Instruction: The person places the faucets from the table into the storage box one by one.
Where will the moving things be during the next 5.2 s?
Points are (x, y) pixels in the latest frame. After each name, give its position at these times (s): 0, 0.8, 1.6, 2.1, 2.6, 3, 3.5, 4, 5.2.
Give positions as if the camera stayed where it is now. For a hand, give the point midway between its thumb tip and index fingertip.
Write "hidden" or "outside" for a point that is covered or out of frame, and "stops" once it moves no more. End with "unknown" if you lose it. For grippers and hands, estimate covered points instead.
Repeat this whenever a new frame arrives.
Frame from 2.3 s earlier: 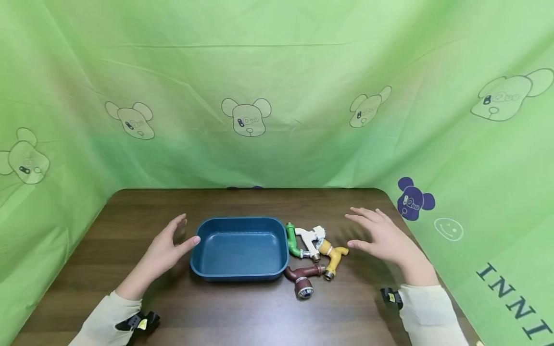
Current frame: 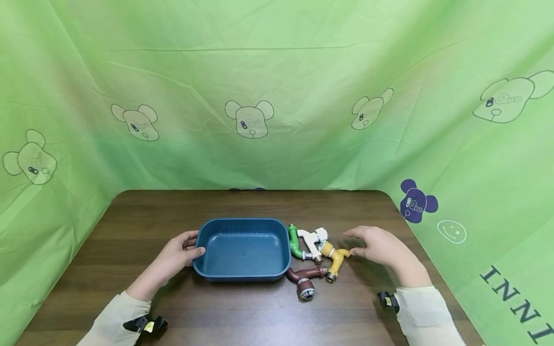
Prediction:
right hand: (362, 243) (358, 246) (357, 250) (356, 252) (357, 253) (356, 255) (357, 255) (359, 255) (361, 250)

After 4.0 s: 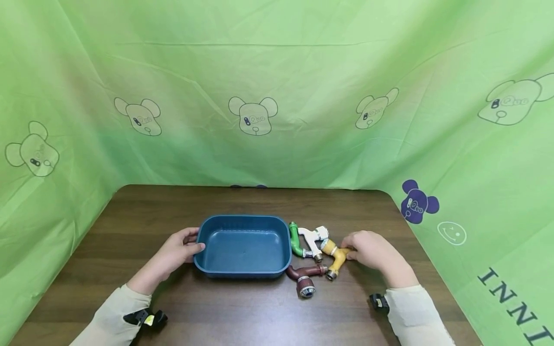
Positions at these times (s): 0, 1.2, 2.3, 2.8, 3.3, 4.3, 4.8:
yellow faucet: (339, 255) (340, 250) (333, 237) (328, 235) (320, 229) (297, 226) (293, 226)
right hand: (359, 254) (362, 249) (355, 235) (349, 234) (341, 228) (322, 224) (317, 224)

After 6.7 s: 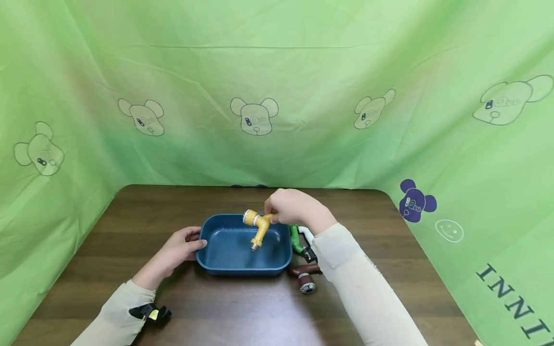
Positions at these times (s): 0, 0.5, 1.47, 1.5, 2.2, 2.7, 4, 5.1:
yellow faucet: (262, 224) (255, 222) (244, 225) (244, 226) (236, 230) (233, 229) (229, 234) (225, 236)
right hand: (287, 219) (277, 217) (268, 220) (268, 220) (259, 224) (256, 223) (253, 226) (248, 230)

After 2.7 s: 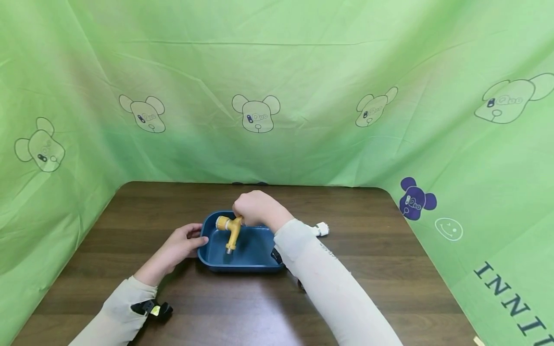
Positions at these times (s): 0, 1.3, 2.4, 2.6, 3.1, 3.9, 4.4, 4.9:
yellow faucet: (235, 227) (230, 232) (226, 234) stops
right hand: (258, 221) (254, 223) (249, 227) (247, 229) (246, 230) (247, 231) (244, 232) (243, 234)

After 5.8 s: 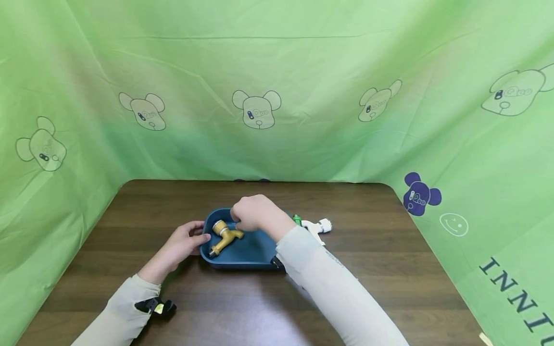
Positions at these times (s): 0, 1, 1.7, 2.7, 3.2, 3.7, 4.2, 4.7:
right hand: (252, 225) (266, 223) (289, 228) (315, 238) (326, 240) (330, 241) (336, 245) (339, 249)

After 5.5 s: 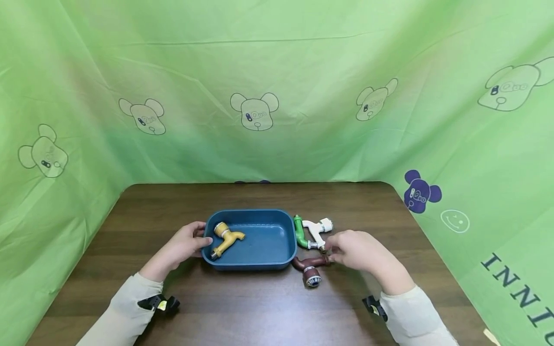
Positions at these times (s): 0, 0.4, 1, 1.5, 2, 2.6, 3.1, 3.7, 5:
right hand: (343, 255) (343, 257) (342, 260) (340, 261) (340, 263) (340, 264) (340, 264) (343, 266) (344, 268)

